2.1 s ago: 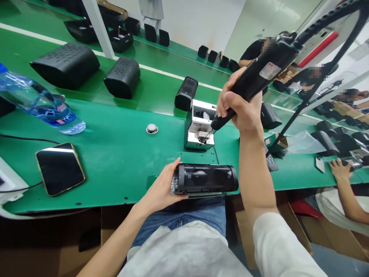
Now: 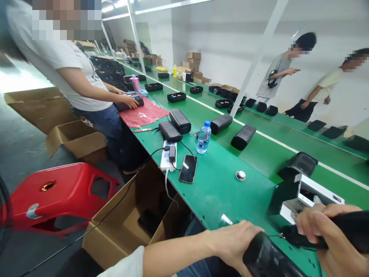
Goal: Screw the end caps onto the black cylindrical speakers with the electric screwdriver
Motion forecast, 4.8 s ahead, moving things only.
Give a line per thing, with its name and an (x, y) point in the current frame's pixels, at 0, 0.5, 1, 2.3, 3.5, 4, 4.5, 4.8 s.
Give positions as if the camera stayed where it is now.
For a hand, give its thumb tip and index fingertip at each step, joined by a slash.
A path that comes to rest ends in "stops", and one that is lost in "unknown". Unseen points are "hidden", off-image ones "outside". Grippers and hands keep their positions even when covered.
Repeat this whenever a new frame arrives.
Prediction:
black cylindrical speaker: (274, 260) outside outside outside outside outside stops
left hand: outside/(269, 236) (253, 274)/(268, 231) (253, 275)/(269, 231) outside/(269, 234) (251, 272)/(266, 231) (251, 270)/(265, 231) (250, 269)/(264, 231) (248, 268)/(264, 231)

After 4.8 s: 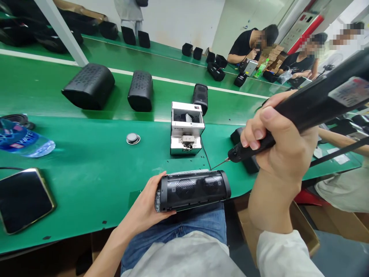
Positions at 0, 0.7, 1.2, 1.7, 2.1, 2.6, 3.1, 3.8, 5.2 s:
black electric screwdriver: (308, 108) (261, 86) (226, 82) (318, 101) (291, 109) (255, 151) (253, 140) (226, 78) (269, 139)
right hand: (258, 107)/(272, 112) (219, 75)/(231, 92) (191, 79)/(203, 95) (256, 104)/(269, 112) (243, 112)/(252, 115) (220, 149)/(231, 151) (223, 144)/(232, 143) (191, 75)/(203, 89) (243, 133)/(250, 138)

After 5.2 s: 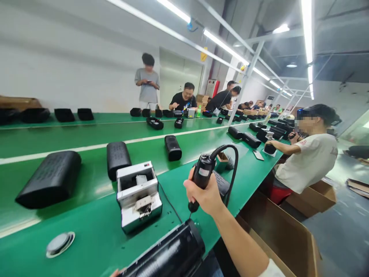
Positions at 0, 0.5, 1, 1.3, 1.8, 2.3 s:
black electric screwdriver: (200, 179) (203, 182) (202, 173) (166, 163) (143, 160) (132, 166)
black cylindrical speaker: hidden hidden (160, 276) (167, 272) (167, 271) (162, 274)
right hand: (178, 184)/(189, 183) (182, 191)/(192, 189) (175, 183)/(182, 171) (134, 170)/(150, 169) (109, 163)/(130, 168) (84, 188)/(114, 175)

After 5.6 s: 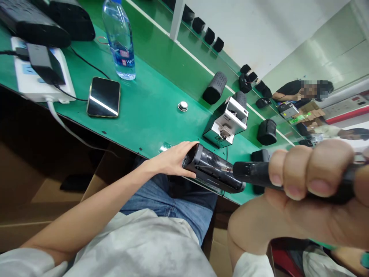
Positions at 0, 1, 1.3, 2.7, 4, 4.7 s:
black electric screwdriver: hidden outside (261, 154) (355, 156) (270, 149) (330, 100)
black cylindrical speaker: (214, 169) hidden hidden (216, 171) (218, 179) (212, 171)

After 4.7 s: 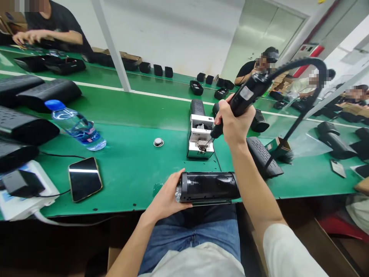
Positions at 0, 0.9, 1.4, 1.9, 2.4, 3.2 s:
black electric screwdriver: (240, 102) (270, 151) (297, 196) (298, 153) (298, 127) (240, 98)

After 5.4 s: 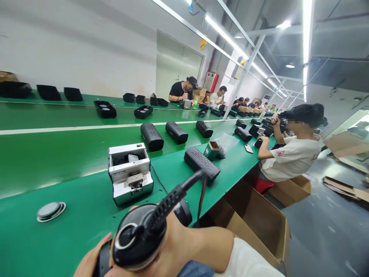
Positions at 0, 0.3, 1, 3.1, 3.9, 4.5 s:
black electric screwdriver: (138, 240) (158, 237) (133, 131) (196, 212) (133, 134) (233, 180)
black cylindrical speaker: hidden (134, 255) (154, 236) (159, 235) (154, 234) (151, 236)
right hand: outside/(103, 260) outside/(129, 273) (103, 131)/(123, 140) (177, 224)/(184, 217) (100, 133)/(122, 140) (220, 165)/(227, 163)

